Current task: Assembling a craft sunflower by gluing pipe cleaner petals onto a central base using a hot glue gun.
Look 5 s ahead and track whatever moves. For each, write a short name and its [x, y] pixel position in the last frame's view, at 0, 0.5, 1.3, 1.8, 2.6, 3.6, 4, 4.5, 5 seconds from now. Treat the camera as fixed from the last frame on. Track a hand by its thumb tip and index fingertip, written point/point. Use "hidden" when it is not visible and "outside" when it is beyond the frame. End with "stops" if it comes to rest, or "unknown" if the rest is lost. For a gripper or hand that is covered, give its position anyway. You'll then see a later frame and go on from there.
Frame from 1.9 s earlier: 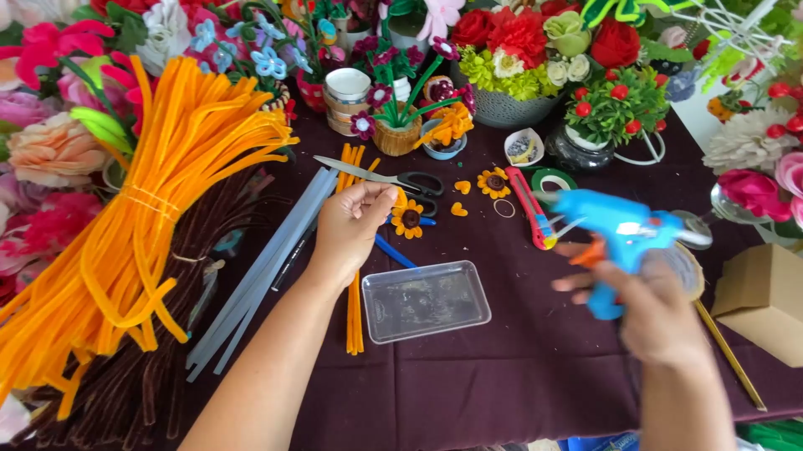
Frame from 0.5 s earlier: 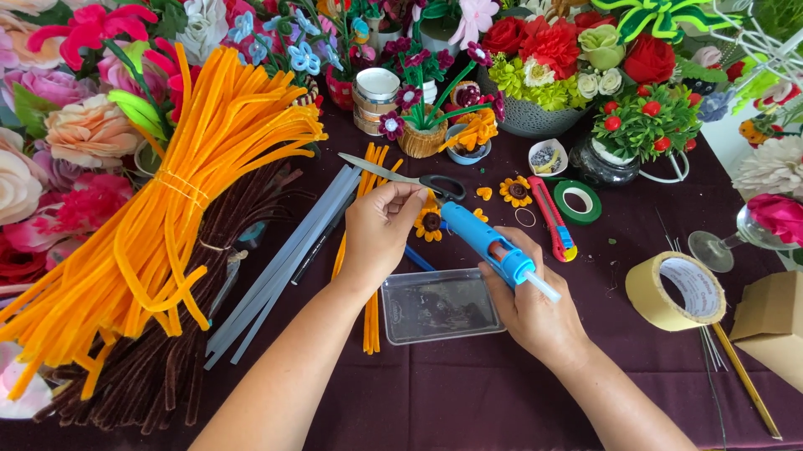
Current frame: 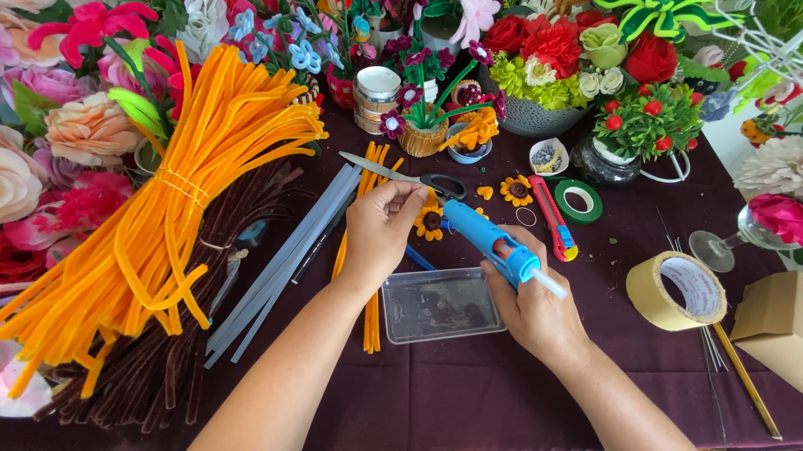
blue hot glue gun: [493, 244] [491, 246] [495, 241] [494, 247] [495, 243] [501, 245] [637, 240] [713, 279] [716, 284]
small orange pipe cleaner petal: [430, 198] [431, 196] [432, 198] [431, 196] [432, 198] [434, 199] [433, 198] [438, 199] [463, 226]
left hand: [423, 194]/[427, 189] [422, 193]/[427, 189] [422, 194]/[430, 189] [422, 192]/[428, 188] [425, 194]/[432, 191] [428, 194]/[435, 191] [429, 194]/[433, 194] [432, 194]/[436, 190] [464, 224]/[445, 185]
right hand: [490, 269]/[504, 234] [488, 273]/[502, 237] [485, 269]/[505, 237] [488, 272]/[502, 239] [490, 270]/[508, 237] [495, 269]/[513, 236] [625, 260]/[600, 266] [709, 279]/[731, 340] [587, 231]/[578, 215]

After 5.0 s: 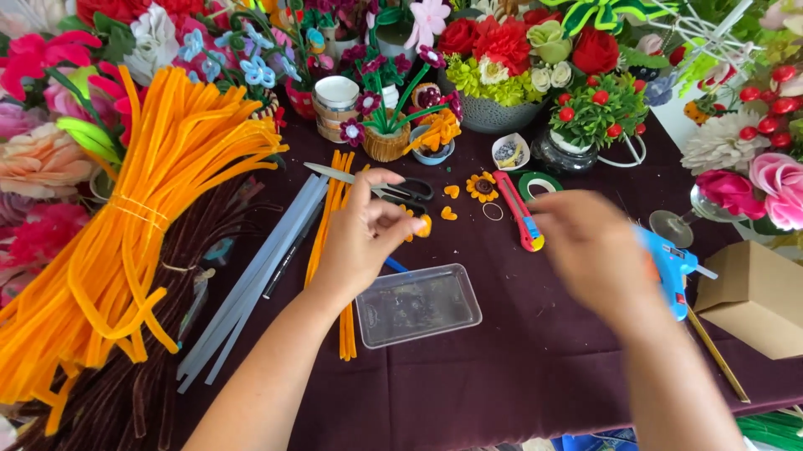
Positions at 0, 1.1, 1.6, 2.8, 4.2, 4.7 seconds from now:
small orange pipe cleaner petal: [423, 225] [436, 201] [437, 190] [432, 205] [433, 196] [431, 198]
left hand: [424, 224]/[403, 187] [400, 227]/[387, 211] [399, 210]/[382, 184] [411, 215]/[397, 186] [406, 211]/[400, 193] [399, 199]/[391, 182]
right hand: [544, 220]/[534, 205] [447, 203]/[444, 201] [447, 197]/[445, 191] [429, 207]/[425, 203] [438, 197]/[429, 196] [437, 199]/[428, 200]

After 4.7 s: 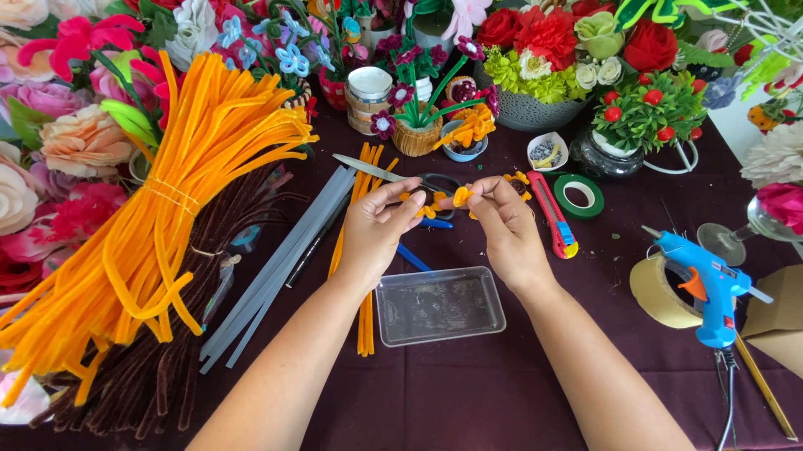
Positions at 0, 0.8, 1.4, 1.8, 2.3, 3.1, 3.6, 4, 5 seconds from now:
orange pipe cleaner sunflower with brown center: [427, 205] [433, 206] [437, 212] [426, 201] [437, 209] [439, 212] [438, 209] [439, 211] [439, 218]
left hand: [427, 196]/[419, 178] [440, 223]/[435, 181] [429, 234]/[413, 166] [424, 220]/[398, 157] [434, 228]/[419, 167] [439, 231]/[440, 184] [438, 228]/[438, 177] [438, 229]/[439, 179] [445, 219]/[441, 202]
right hand: [466, 198]/[456, 199] [482, 195]/[471, 196] [470, 201]/[461, 203] [472, 205]/[462, 209] [473, 196]/[469, 197] [461, 204]/[456, 203] [462, 207]/[459, 205] [464, 199]/[461, 200] [450, 206]/[448, 202]

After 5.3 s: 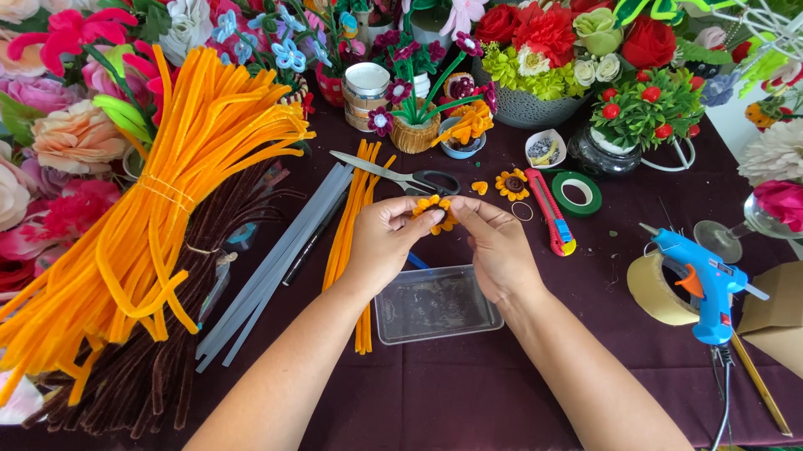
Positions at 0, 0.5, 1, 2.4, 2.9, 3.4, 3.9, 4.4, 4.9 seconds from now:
left hand: [442, 214]/[438, 198] [443, 216]/[440, 203] [443, 211]/[442, 206] [445, 215]/[442, 204] [432, 202]/[433, 189] [437, 203]/[439, 192] [444, 216]/[444, 206] stops
right hand: [449, 202]/[445, 197] [451, 199]/[447, 200] [455, 197]/[446, 192] [450, 210]/[449, 190] [454, 208]/[455, 189] [455, 207]/[457, 189] [449, 209]/[453, 191] [457, 199]/[451, 196] [473, 187]/[454, 188]

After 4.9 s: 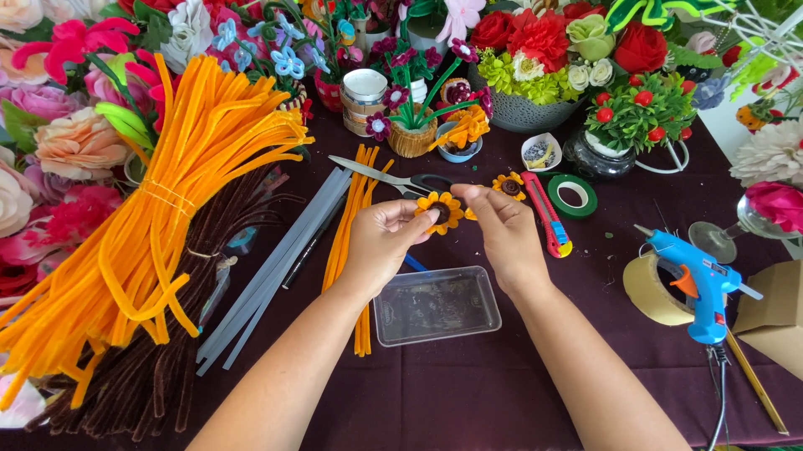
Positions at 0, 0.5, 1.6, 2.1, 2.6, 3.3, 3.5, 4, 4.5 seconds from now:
orange pipe cleaner sunflower with brown center: [439, 213] [440, 212] [438, 205] [441, 206] [428, 203] [434, 212] [427, 204] [412, 188] [419, 190]
left hand: [438, 215]/[436, 209] [440, 214]/[438, 206] [431, 203]/[428, 194] [433, 199]/[429, 189] [428, 204]/[418, 184] [432, 216]/[421, 186] [421, 208]/[413, 181] [407, 192]/[389, 161] [414, 194]/[395, 162]
right hand: [469, 190]/[450, 191] [450, 203]/[446, 202] [426, 225]/[440, 191] [433, 226]/[444, 191] [435, 221]/[437, 211] [441, 226]/[442, 228] [437, 231]/[440, 236] [451, 214]/[460, 223] [454, 209]/[453, 213]

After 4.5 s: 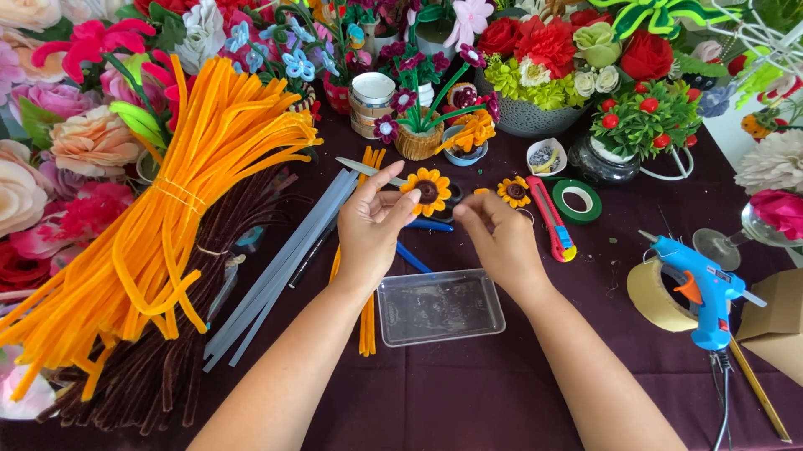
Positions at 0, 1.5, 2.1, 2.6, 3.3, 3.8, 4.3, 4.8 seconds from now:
orange pipe cleaner sunflower with brown center: [427, 192] [450, 215] [449, 215] [412, 208] [411, 221] stops
small orange pipe cleaner petal: [482, 190] [482, 190] [482, 190] [482, 190] [480, 193] [471, 198] [441, 217] [436, 213]
left hand: [421, 196]/[403, 164] [444, 225]/[429, 177] [443, 225]/[428, 176] [406, 211]/[395, 177] [390, 201]/[400, 188] [411, 201]/[411, 183] [441, 220]/[440, 198] [438, 220]/[437, 195]
right hand: [459, 212]/[459, 215] [467, 199]/[477, 174] [460, 205]/[478, 174] [543, 168]/[550, 168] [484, 196]/[484, 183] [476, 195]/[470, 185] [448, 215]/[447, 194] [437, 219]/[434, 215]

